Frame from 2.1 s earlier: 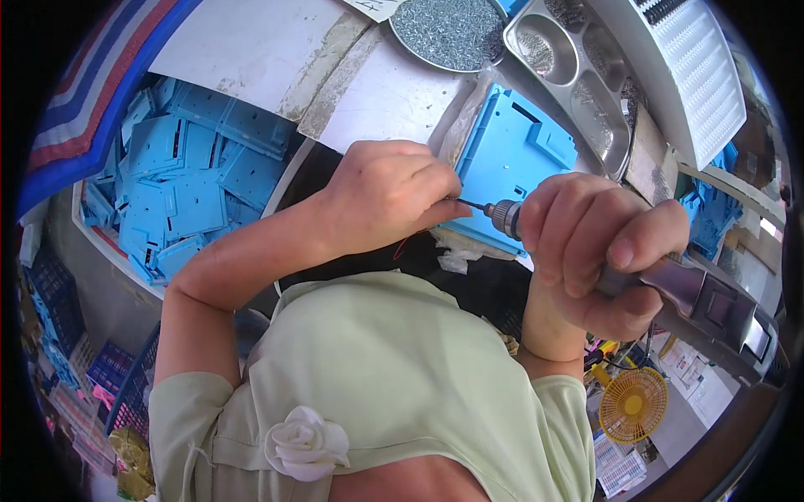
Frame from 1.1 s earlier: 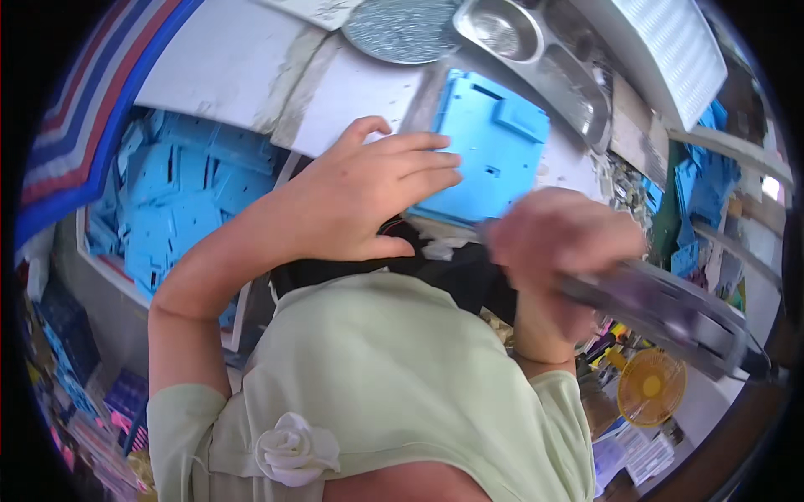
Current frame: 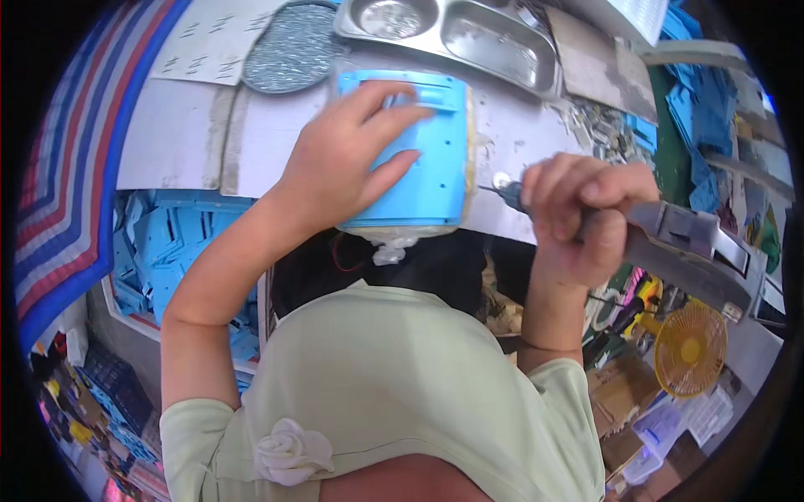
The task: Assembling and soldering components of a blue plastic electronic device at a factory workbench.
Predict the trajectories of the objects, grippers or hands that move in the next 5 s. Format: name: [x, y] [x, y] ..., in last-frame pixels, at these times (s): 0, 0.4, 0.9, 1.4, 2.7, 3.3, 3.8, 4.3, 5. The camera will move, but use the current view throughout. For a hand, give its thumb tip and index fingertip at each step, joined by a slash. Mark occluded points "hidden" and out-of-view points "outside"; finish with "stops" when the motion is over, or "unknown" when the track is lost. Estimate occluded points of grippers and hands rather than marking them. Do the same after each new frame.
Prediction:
electric screwdriver: [641, 238] [673, 169] [652, 113] [675, 184] outside stops
closed blue plastic device: [402, 153] [231, 203] hidden hidden hidden hidden hidden hidden hidden
left hand: [410, 154]/[423, 119] [194, 221]/[174, 211] [157, 161]/[128, 152] unknown
right hand: [613, 229]/[599, 184] [704, 183]/[679, 146] [642, 73]/[617, 58] [677, 131]/[661, 115] [471, 155]/[472, 122] [458, 215]/[451, 193] [383, 236]/[373, 205] [370, 247]/[372, 224] outside

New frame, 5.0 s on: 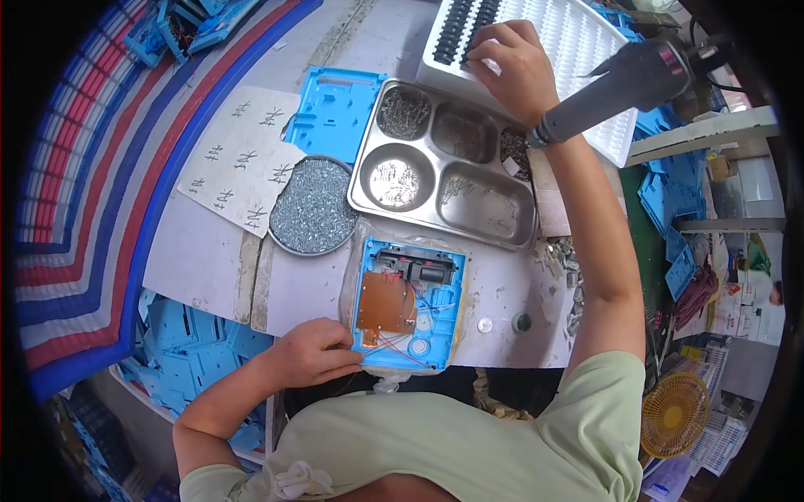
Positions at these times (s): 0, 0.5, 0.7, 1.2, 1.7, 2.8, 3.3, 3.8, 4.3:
small round black speaker: hidden [626, 150] [432, 339] [423, 343] stops
translucent white tape strip: hidden hidden hidden hidden [554, 305] [436, 368] [446, 374] [486, 342] [433, 320]
left hand: [355, 370]/[357, 359] [357, 364]/[358, 353] [354, 363]/[360, 351] [352, 363]/[359, 348] [414, 281]/[421, 261] [407, 352]/[410, 361] [428, 362]/[429, 371] [437, 303]/[434, 296] [415, 300]/[415, 295]
right hand: [474, 59]/[473, 51] [618, 157]/[620, 144] [457, 334]/[455, 323] [433, 348]/[436, 335] [556, 307]/[562, 299] [454, 375]/[455, 366] [463, 381]/[464, 373] [483, 357]/[491, 336] [460, 332]/[453, 323]

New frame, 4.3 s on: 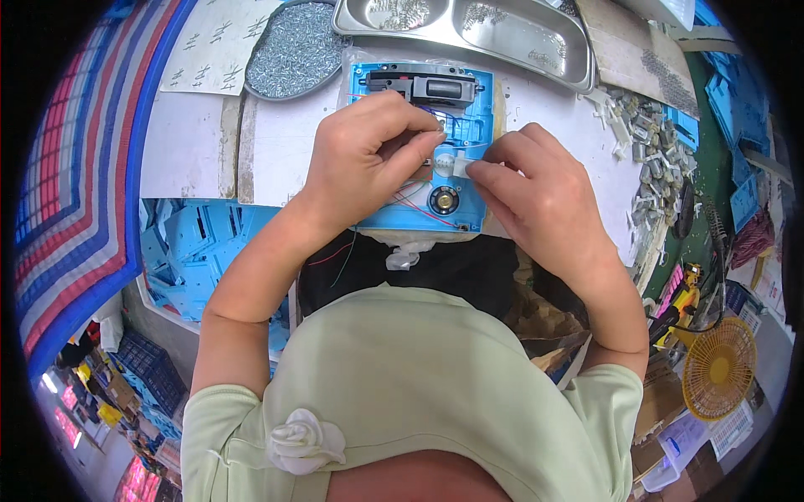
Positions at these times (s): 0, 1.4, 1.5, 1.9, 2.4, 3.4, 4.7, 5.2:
small silver motor: hidden hidden hidden hidden hidden [635, 157] [622, 200] [614, 204]
left hand: [431, 140]/[430, 133] [436, 146]/[434, 137] [434, 147]/[432, 139] [435, 148]/[433, 141] [434, 161]/[435, 150] [619, 46]/[615, 40] [634, 49]/[629, 44] [649, 42]/[641, 32]
right hand: [495, 188]/[485, 174] [490, 190]/[477, 174] [487, 189]/[476, 174] [474, 187]/[466, 173] [568, 189]/[573, 164] [629, 163]/[642, 156] [610, 206]/[618, 186] [600, 215]/[613, 188]

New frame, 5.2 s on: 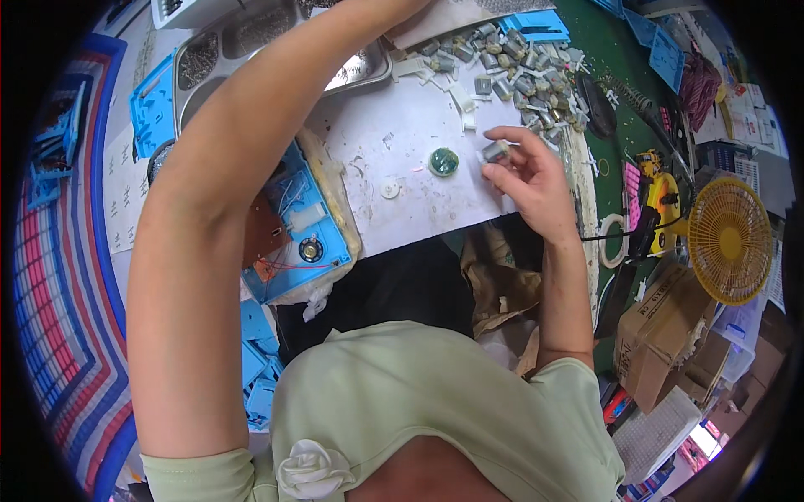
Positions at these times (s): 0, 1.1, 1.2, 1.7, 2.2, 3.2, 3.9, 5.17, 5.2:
small silver motor: [495, 152] [329, 244] [322, 246] [324, 257] [320, 275] [371, 169] [312, 181] hidden hidden
left hand: outside [320, 271]/[303, 241] [320, 273]/[303, 243] [316, 275]/[300, 253] [313, 281]/[301, 274] [301, 227]/[297, 215] [299, 255]/[291, 241] [268, 194]/[268, 175] [270, 194]/[270, 175]
right hand: [485, 171]/[485, 137] [338, 264]/[313, 220] [333, 266]/[309, 224] [342, 267]/[314, 241] [335, 274]/[312, 269] [370, 193]/[370, 161] [320, 189]/[315, 166] [291, 181]/[285, 172] [292, 184]/[286, 173]

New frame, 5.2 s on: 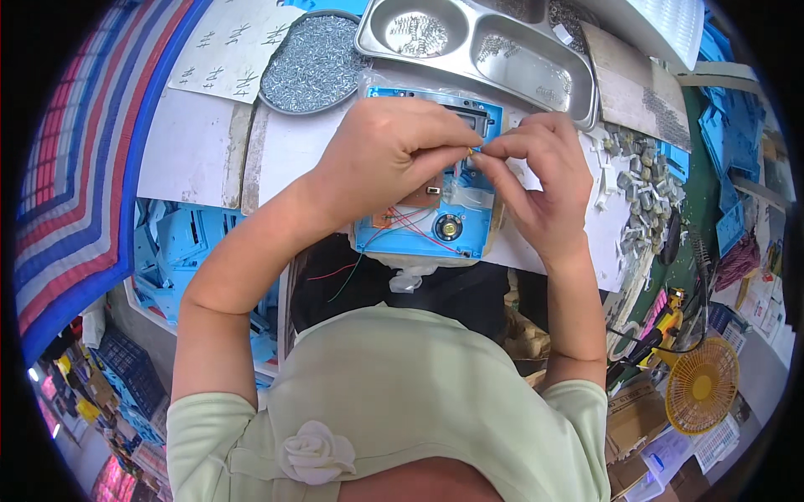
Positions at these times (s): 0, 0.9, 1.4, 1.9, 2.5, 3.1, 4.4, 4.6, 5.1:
black soldering iron: hidden [698, 280] [678, 319] [546, 259] [540, 253] [540, 255] [546, 248] stops
left hand: [454, 151]/[473, 137] [462, 171]/[464, 165] [457, 174]/[461, 165] [455, 173]/[462, 164] [459, 174]/[463, 163] [459, 173]/[463, 163] [461, 162]/[472, 152] stops
right hand: [480, 158]/[494, 149] [692, 304]/[686, 297] [676, 340]/[676, 332] [529, 261]/[556, 248] [523, 258]/[549, 245] [525, 258]/[550, 246] [530, 249]/[557, 237] [527, 244]/[553, 234] [525, 245]/[552, 236]

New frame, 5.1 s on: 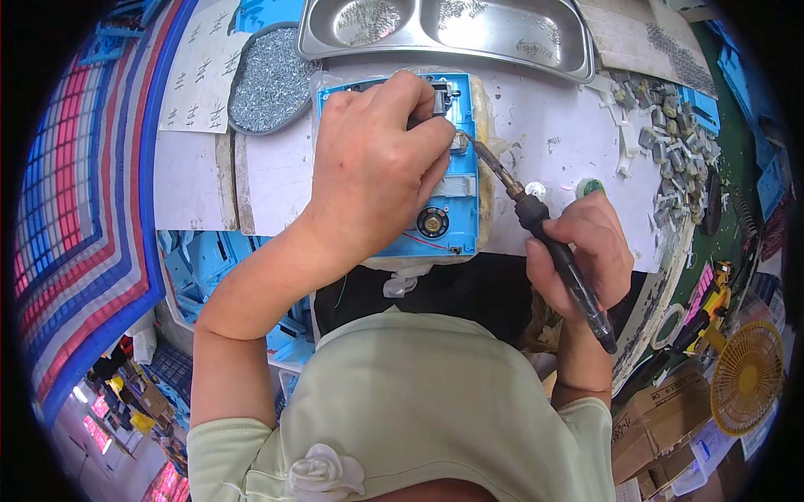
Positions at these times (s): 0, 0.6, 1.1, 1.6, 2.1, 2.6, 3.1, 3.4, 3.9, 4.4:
black soldering iron: [545, 233] [536, 229] [550, 234] [576, 228] [589, 233] [578, 222] [562, 219] [515, 131] [454, 104] [446, 118]
left hand: [434, 147]/[444, 135] [436, 148]/[445, 134] [437, 146]/[448, 131] [397, 177]/[423, 155] [405, 180]/[425, 158] [358, 152]/[355, 137] [399, 135]/[392, 130] [407, 136]/[413, 125] [401, 139]/[404, 130] [392, 138]/[389, 130]
right hand: [524, 233]/[550, 220] [522, 229]/[545, 219] [532, 233]/[558, 221] [557, 228]/[586, 217] [568, 233]/[596, 221] [557, 226]/[586, 212] [541, 222]/[574, 203] [474, 160]/[499, 93] [418, 124]/[419, 58] [421, 130]/[420, 80]

